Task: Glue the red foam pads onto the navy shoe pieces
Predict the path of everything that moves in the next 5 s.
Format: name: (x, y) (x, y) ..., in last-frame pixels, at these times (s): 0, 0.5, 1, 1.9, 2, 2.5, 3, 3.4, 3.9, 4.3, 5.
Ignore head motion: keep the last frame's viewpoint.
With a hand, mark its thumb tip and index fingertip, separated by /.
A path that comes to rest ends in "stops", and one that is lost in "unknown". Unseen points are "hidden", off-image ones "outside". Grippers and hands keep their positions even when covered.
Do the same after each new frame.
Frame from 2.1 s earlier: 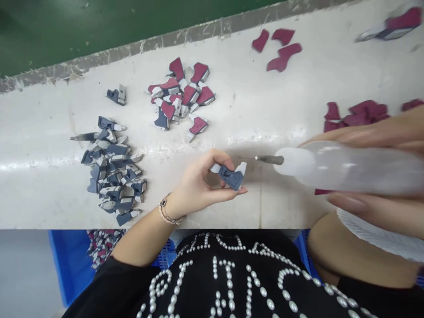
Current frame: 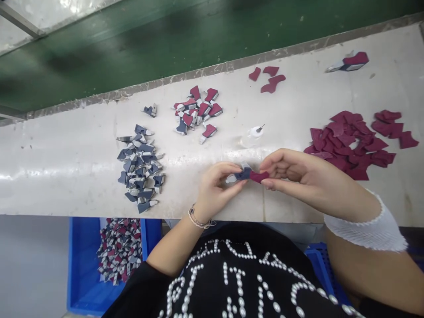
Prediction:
navy and grey shoe piece: (241, 174) (238, 177) (237, 176) (239, 176) (238, 175) (236, 175) (247, 185) (247, 184) (250, 195) (242, 199) (201, 127)
red foam pad: (259, 177) (245, 177) (243, 175) (242, 179) (241, 178) (237, 177) (241, 186) (243, 194) (247, 204) hidden hidden
left hand: (247, 182)/(243, 171) (245, 183)/(242, 173) (248, 185)/(242, 173) (248, 187)/(241, 176) (246, 186)/(240, 175) (242, 186)/(233, 175) (249, 195)/(247, 188) (251, 196)/(249, 187) (258, 214)/(256, 216) (250, 213)/(243, 218) (159, 129)/(155, 124)
right hand: (261, 181)/(258, 174) (249, 173)/(243, 171) (248, 171)/(243, 170) (240, 168)/(241, 176) (239, 167)/(239, 174) (239, 174)/(235, 173) (248, 188)/(235, 183) (244, 189)/(236, 189) (247, 206)/(239, 203) (236, 203)/(236, 206) (243, 148)/(248, 134)

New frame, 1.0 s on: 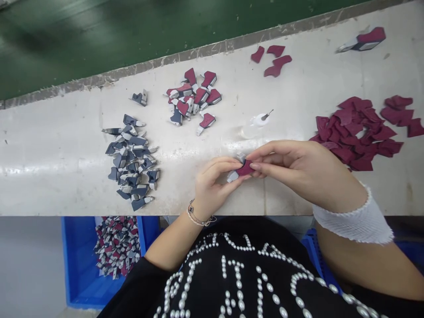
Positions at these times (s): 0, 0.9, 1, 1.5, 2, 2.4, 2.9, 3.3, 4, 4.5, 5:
clear glue bottle with needle tip: (255, 125) (255, 125) (255, 125) (255, 125) (255, 125) (255, 125) (255, 125) (255, 125) (248, 130) (308, 126) (366, 142)
navy and grey shoe piece: (238, 170) (240, 169) (238, 169) (237, 168) (248, 179) (249, 178) (252, 190) (243, 194) (198, 116) stops
red foam pad: (244, 169) (243, 173) (242, 172) (239, 171) (242, 181) (245, 189) (249, 199) hidden hidden hidden hidden
left hand: (250, 179)/(244, 166) (249, 181)/(243, 170) (247, 180)/(241, 168) (243, 180)/(235, 168) (251, 189)/(248, 182) (253, 190)/(251, 181) (261, 210)/(258, 211) (252, 208)/(244, 213) (150, 119)/(146, 113) (135, 115)/(140, 112) (140, 118)/(144, 108)
right hand: (251, 164)/(245, 163) (242, 161)/(243, 169) (241, 160)/(240, 167) (241, 168)/(236, 167) (251, 182)/(236, 177) (246, 184)/(237, 184) (250, 203)/(241, 198) (238, 199)/(237, 202) (244, 139)/(248, 124) (293, 138)/(296, 118) (333, 153)/(313, 142)

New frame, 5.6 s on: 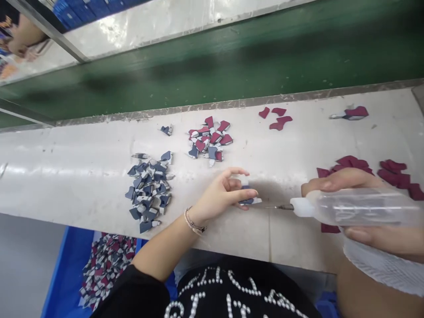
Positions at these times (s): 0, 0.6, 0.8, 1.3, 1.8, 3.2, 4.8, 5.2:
clear glue bottle with needle tip: (358, 208) (297, 187) (292, 185) (291, 186) (294, 187) (309, 193) (319, 186) (309, 181)
left hand: (261, 192)/(249, 178) (266, 208)/(243, 187) (270, 213)/(244, 189) (271, 213)/(245, 188) (270, 212)/(244, 187) (272, 218)/(245, 187) (275, 220)/(245, 189) (266, 210)/(240, 186)
right hand: (333, 221)/(321, 190) (270, 196)/(286, 191) (267, 196)/(286, 192) (265, 196)/(284, 193) (263, 196)/(286, 193) (277, 204)/(294, 203) (302, 203)/(306, 181) (289, 187)/(300, 172)

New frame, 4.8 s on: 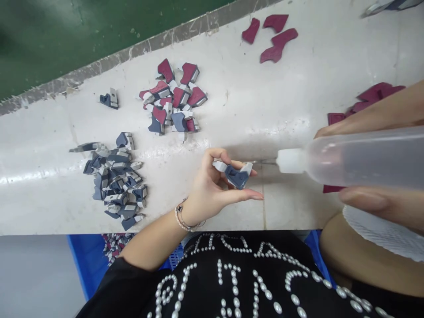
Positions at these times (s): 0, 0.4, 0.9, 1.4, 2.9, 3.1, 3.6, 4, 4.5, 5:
clear glue bottle with needle tip: (358, 159) (327, 144) (247, 141) (247, 140) (251, 152) stops
navy and grey shoe piece: (235, 174) (228, 171) (245, 191) (240, 177) (237, 192) (233, 192) (233, 192) (237, 193) (238, 198) (242, 203)
red foam pad: hidden hidden hidden hidden (250, 222) (243, 206) (239, 197) (243, 202) (245, 210) (248, 216)
left hand: (269, 203)/(229, 166) (257, 190)/(221, 164) (266, 217)/(243, 185) (262, 197)/(240, 173) (242, 205)/(234, 195) (242, 201)/(234, 193) (248, 203)/(236, 192) (253, 213)/(242, 200) (255, 216)/(247, 206) (254, 223)/(248, 214)
right hand: (318, 191)/(322, 145) (290, 158)/(312, 130) (242, 147)/(247, 135) (243, 151)/(238, 134) (252, 224)/(242, 214) (251, 209)/(242, 200) (241, 202)/(256, 201) (246, 202)/(252, 191) (238, 201)/(251, 208) (251, 209)/(258, 222)

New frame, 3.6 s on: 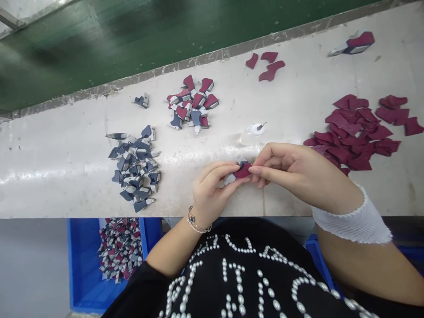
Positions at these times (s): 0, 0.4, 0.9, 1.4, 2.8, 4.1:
navy and grey shoe piece: (237, 171) (240, 172) (242, 175) (244, 177) (245, 185) (159, 122)
red foam pad: (242, 171) (246, 174) (247, 180) (249, 182) hidden hidden
left hand: (250, 180)/(240, 168) (254, 185)/(245, 172) (255, 187)/(249, 174) (254, 192)/(250, 178) (254, 197)/(236, 192) (151, 111)/(150, 106)
right hand: (244, 170)/(255, 174) (248, 169)/(252, 169) (242, 168)/(252, 180) (252, 172)/(257, 189) (252, 191)/(231, 185) (241, 145)/(240, 132)

